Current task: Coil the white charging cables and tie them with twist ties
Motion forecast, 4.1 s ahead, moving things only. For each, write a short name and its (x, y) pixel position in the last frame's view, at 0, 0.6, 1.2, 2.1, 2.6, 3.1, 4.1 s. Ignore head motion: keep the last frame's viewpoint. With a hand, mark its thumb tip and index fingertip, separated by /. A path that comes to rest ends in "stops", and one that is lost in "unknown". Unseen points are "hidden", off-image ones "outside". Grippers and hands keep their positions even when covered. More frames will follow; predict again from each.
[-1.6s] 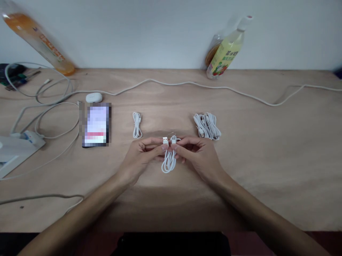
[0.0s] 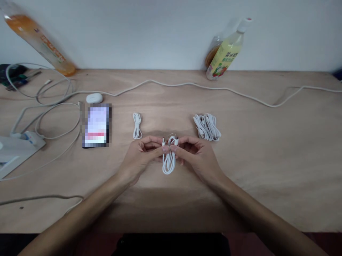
left hand: (173, 149)/(167, 144) (173, 149)/(166, 148) (171, 144)/(170, 144) stops
right hand: (169, 148)/(173, 148) (172, 142)/(164, 145) (177, 137)/(168, 140) (174, 141)/(168, 152) (172, 144)/(168, 154) (171, 143)/(167, 152) (169, 143)/(165, 153)

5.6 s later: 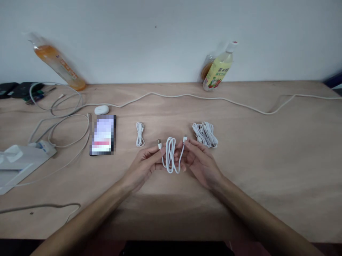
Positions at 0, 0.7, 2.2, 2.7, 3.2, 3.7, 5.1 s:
white USB charging cable: (171, 155) (170, 151) (169, 151) (169, 152) (168, 149) stops
left hand: (170, 147)/(176, 149) (169, 148)/(169, 142) (172, 152)/(175, 143) (172, 152)/(174, 145) (161, 141)/(169, 140) (152, 139)/(162, 134) (151, 138)/(163, 132)
right hand: (182, 141)/(177, 149) (180, 140)/(177, 147) (175, 145)/(168, 144) (177, 142)/(169, 147) (184, 137)/(173, 142) (184, 136)/(176, 143) (187, 136)/(175, 138)

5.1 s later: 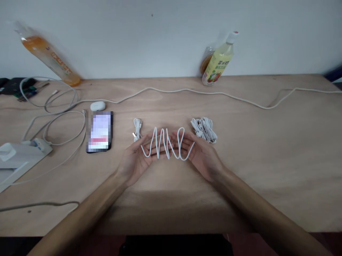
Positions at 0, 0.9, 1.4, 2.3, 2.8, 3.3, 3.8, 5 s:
left hand: (149, 135)/(161, 128) (148, 134)/(164, 131) (132, 126)/(164, 129) stops
right hand: (185, 131)/(173, 134) (183, 133)/(173, 133) (197, 122)/(170, 131) (195, 122)/(169, 131) (195, 122)/(168, 131) (194, 123)/(169, 132) (192, 124)/(169, 132) (188, 129)/(170, 134)

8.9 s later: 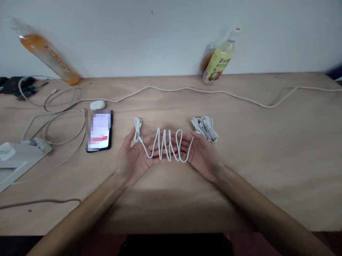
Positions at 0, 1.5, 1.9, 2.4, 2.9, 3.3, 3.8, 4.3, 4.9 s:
right hand: (186, 130)/(173, 138) (186, 130)/(172, 137) (185, 131)/(173, 138) (186, 131)/(172, 137) (185, 131)/(173, 138) (185, 131)/(172, 138) (183, 134)/(172, 137) (181, 136)/(170, 141) (181, 136)/(170, 141)

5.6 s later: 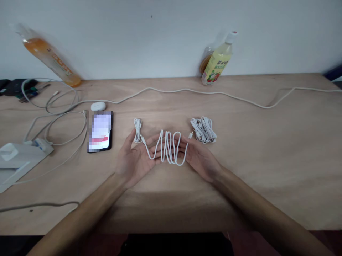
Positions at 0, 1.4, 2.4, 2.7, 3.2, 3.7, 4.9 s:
white USB charging cable: (169, 148) (167, 151) (168, 168) (167, 175) (170, 171) (169, 172) (174, 162)
left hand: (139, 127)/(169, 130) (144, 130)/(174, 136) (181, 189)/(171, 185) (177, 201)/(163, 190) (178, 168)/(170, 175) (178, 167)/(166, 177) (171, 160)/(171, 170)
right hand: (179, 136)/(168, 140) (180, 138)/(162, 132) (165, 171)/(158, 156) (165, 177)/(169, 176) (177, 158)/(180, 172) (170, 162)/(175, 172) (176, 150)/(182, 167)

